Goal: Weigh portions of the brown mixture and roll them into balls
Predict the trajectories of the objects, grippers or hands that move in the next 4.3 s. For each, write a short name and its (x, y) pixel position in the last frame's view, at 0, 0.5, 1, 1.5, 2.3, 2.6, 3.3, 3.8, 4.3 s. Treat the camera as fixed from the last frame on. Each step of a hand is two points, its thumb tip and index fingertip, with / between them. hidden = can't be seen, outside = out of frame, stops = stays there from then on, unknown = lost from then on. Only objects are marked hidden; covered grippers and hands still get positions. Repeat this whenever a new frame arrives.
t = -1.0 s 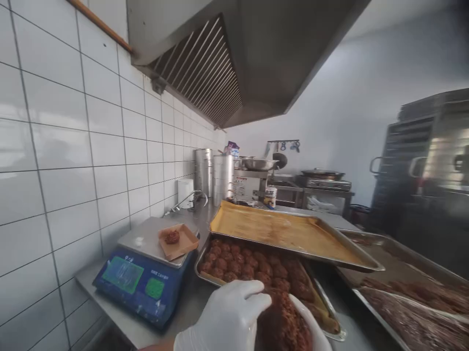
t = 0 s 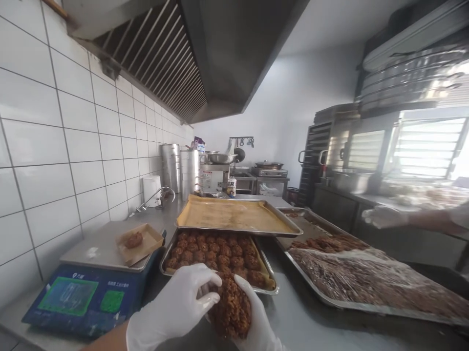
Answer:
large lump of brown mixture: (231, 305) (231, 306) (231, 302) (230, 299) (227, 293) (228, 295) (228, 307) (228, 306) (228, 302)
left hand: (216, 296)/(223, 290) (208, 287)/(218, 291) (166, 238)/(164, 233) (138, 235)/(137, 240) (139, 215)/(149, 217) (157, 229)/(167, 232) (214, 293)/(219, 293) (209, 281)/(216, 282) (139, 225)/(142, 226)

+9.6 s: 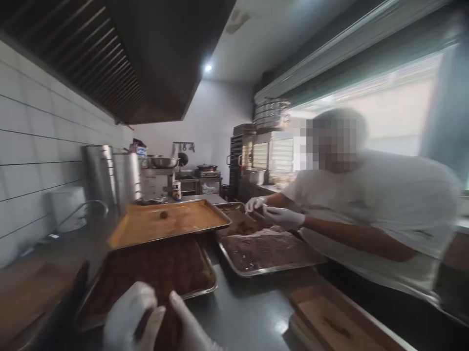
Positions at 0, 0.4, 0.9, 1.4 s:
large lump of brown mixture: (166, 330) (168, 306) (163, 311) (170, 302)
small ball of brown mixture: hidden hidden (132, 293) (111, 291)
left hand: (156, 293)/(157, 287) (159, 285)/(161, 278) (154, 275)/(140, 294) (127, 268)/(120, 280)
right hand: (176, 284)/(157, 279) (172, 288)/(169, 271) (171, 289)/(161, 278) (178, 279)/(170, 273)

